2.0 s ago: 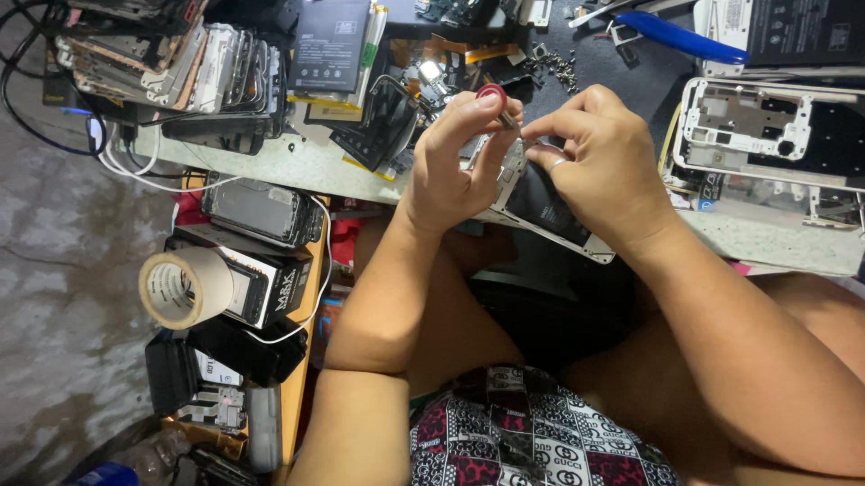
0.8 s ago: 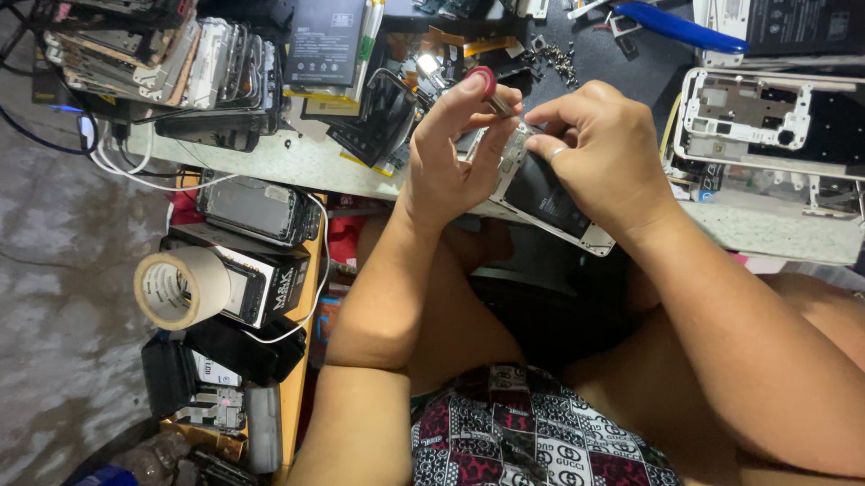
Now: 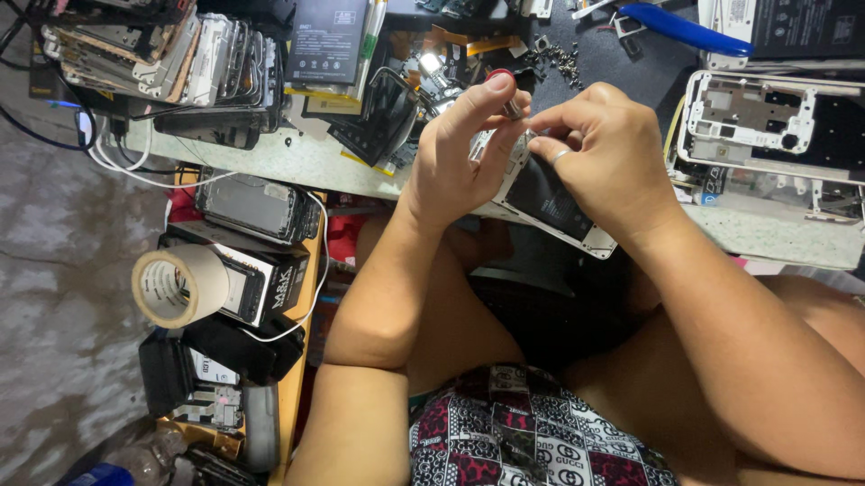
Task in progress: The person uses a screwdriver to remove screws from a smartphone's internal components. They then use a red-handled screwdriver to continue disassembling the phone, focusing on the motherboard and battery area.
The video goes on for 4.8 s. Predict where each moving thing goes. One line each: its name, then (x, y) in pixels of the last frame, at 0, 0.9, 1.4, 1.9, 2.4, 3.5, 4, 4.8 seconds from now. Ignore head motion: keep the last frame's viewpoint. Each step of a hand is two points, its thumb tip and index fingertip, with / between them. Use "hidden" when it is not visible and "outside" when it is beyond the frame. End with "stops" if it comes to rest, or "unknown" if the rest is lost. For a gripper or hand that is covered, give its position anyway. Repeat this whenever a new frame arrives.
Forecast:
red-capped precision screwdriver: (511, 104) (512, 108) (513, 105) (512, 103) (505, 104) (526, 112) (548, 119) (567, 106)
left hand: (520, 122)/(498, 83) (530, 126)/(506, 92) (533, 122)/(504, 85) (534, 122)/(502, 79) (527, 128)/(488, 74) (538, 125)/(537, 92) (539, 128)/(539, 95) (556, 119)/(552, 77)
right hand: (532, 145)/(535, 123) (532, 146)/(531, 123) (532, 146)/(531, 123) (534, 146)/(531, 123) (537, 167)/(534, 116) (537, 161)/(538, 127) stops

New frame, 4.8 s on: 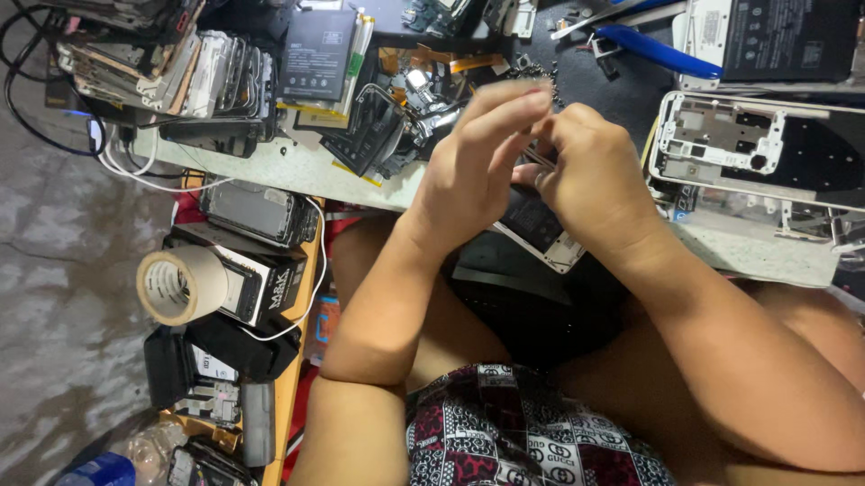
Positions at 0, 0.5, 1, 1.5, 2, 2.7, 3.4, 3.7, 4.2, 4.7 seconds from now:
red-capped precision screwdriver: (538, 124) (520, 123) (516, 120) (502, 123) (503, 121) (476, 121) (454, 114) (463, 116) (461, 117) (450, 118)
left hand: (531, 135)/(520, 99) (525, 132)/(517, 90) (527, 128)/(515, 85) (512, 133)/(491, 91) (519, 133)/(497, 87) (497, 136)/(444, 94) (498, 101)/(410, 51) (494, 118)/(424, 76) (488, 129)/(423, 93) (479, 127)/(407, 98)
right hand: (517, 172)/(525, 137) (517, 174)/(520, 140) (519, 174)/(519, 141) (513, 177)/(519, 142) (521, 163)/(518, 139) (516, 151)/(521, 139) (522, 149)/(523, 136) (521, 148)/(522, 137) (519, 149)/(521, 136) (516, 134)/(523, 132)

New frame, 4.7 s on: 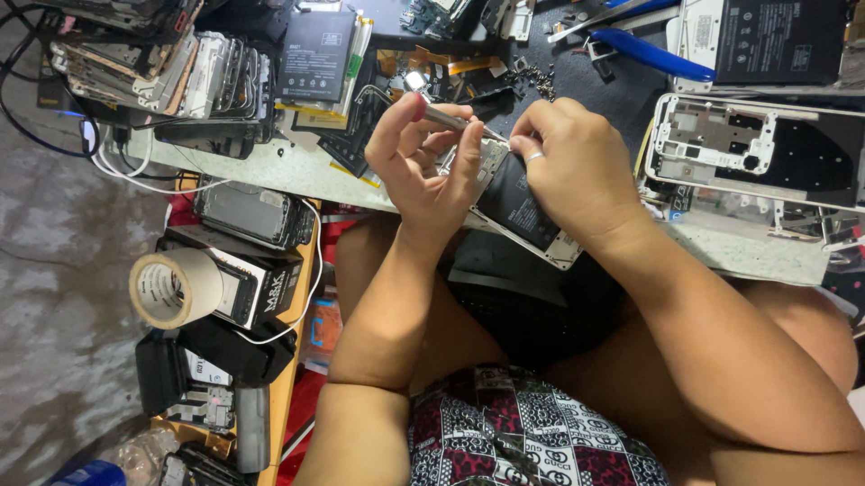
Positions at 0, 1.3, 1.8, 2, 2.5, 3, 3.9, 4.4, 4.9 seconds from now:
red-capped precision screwdriver: (450, 120) (458, 152) (474, 142) (484, 139) (478, 141) (490, 138) (490, 136) (483, 137) (482, 145)
left hand: (478, 129)/(408, 99) (476, 158)/(437, 133) (482, 152)/(458, 127) (488, 151)/(481, 126) (498, 147)/(475, 120) (497, 142)/(487, 114) (494, 147)/(480, 113) (492, 145)/(475, 109) (495, 154)/(469, 121)
right hand: (515, 137)/(522, 134) (494, 215)/(507, 146) (496, 214)/(502, 149) (498, 214)/(500, 149) (494, 215)/(501, 151) stops

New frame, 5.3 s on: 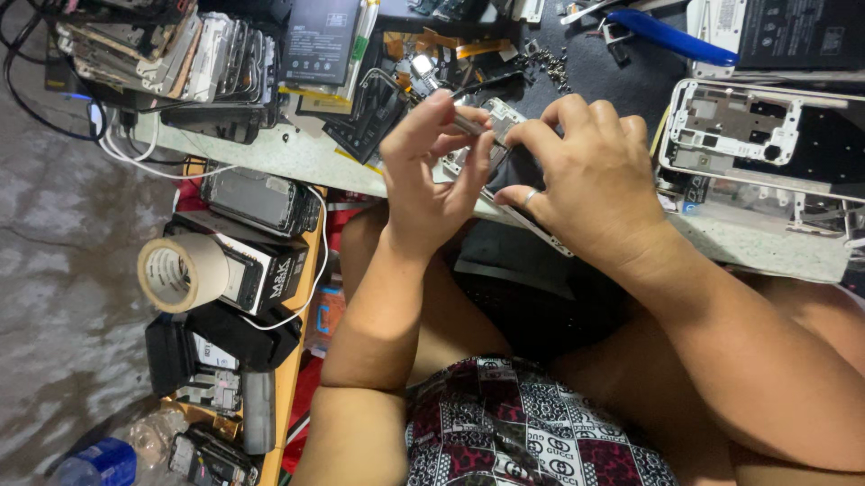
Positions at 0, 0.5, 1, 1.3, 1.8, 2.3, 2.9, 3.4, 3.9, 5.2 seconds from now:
red-capped precision screwdriver: (468, 124) (440, 128) (439, 129) (406, 120) (406, 122) (405, 123) (423, 120) (421, 102) (432, 103) (450, 106)
opened white smartphone with black battery: (520, 177) (520, 177) (520, 181) (517, 179) (517, 180) (511, 179) (506, 178) (503, 173) (503, 173) (505, 180)
left hand: (489, 139)/(437, 95) (467, 138)/(393, 104) (463, 140)/(387, 105) (434, 127)/(352, 100) (433, 130)/(354, 103) (433, 130)/(359, 112) (445, 128)/(391, 99) (446, 114)/(383, 79) (456, 117)/(405, 76) (472, 99)/(451, 69)
right hand: (500, 204)/(513, 139) (504, 176)/(511, 143) (504, 151)/(513, 148) (539, 133)/(530, 127) (531, 162)/(507, 157) (503, 151)/(523, 157) (494, 191)/(498, 135) (491, 215)/(488, 131) stops

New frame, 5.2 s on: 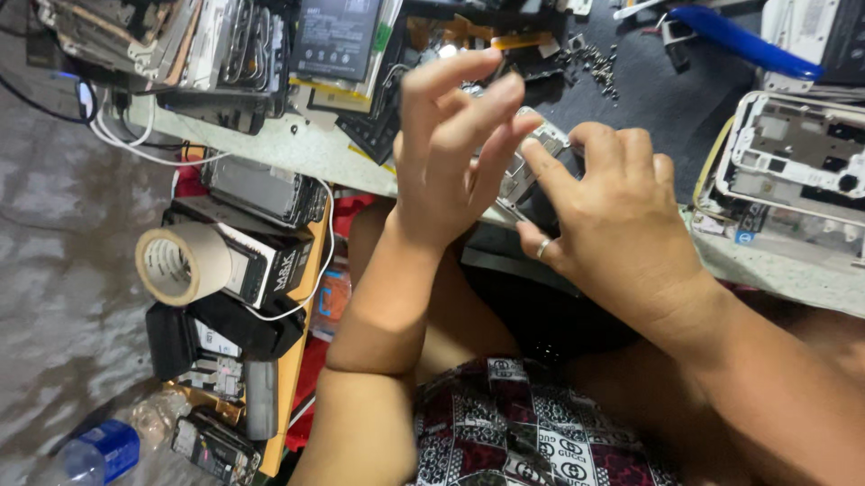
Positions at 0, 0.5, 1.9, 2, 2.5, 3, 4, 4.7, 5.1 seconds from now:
red-capped precision screwdriver: (495, 119) (506, 114) (495, 102) (481, 101) (470, 108) (470, 115) (453, 126) (459, 129) (440, 129)
opened white smartphone with black battery: (541, 196) (544, 197) (544, 194) (541, 194) (536, 195) (539, 197) (559, 194) (569, 196) (570, 204)
left hand: (518, 109)/(505, 81) (523, 100)/(513, 66) (514, 111)/(472, 70) (510, 111)/(451, 68) (498, 115)/(435, 81) (495, 119)/(435, 92) (482, 131)/(405, 111) (489, 132)/(422, 105) (478, 131)/(386, 111)
right hand: (527, 233)/(532, 143) (527, 232)/(531, 144) (530, 230)/(532, 143) (529, 231)/(531, 144) (527, 231)/(532, 145) (529, 232)/(535, 146) (529, 231)/(552, 141) (531, 230)/(533, 131) (536, 188)/(543, 119)

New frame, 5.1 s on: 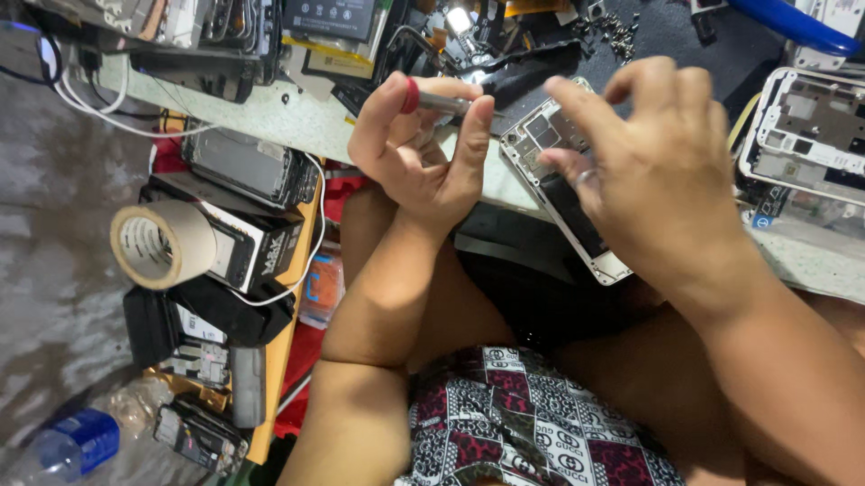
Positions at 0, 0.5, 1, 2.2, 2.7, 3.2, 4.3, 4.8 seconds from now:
red-capped precision screwdriver: (447, 104) (433, 109) hidden (417, 115) (451, 104) (458, 118) (518, 122) (520, 114)
right hand: (545, 168)/(554, 94) (537, 149)/(530, 103) (556, 135)/(549, 103) (514, 54)/(517, 16) (552, 238)/(557, 162) stops

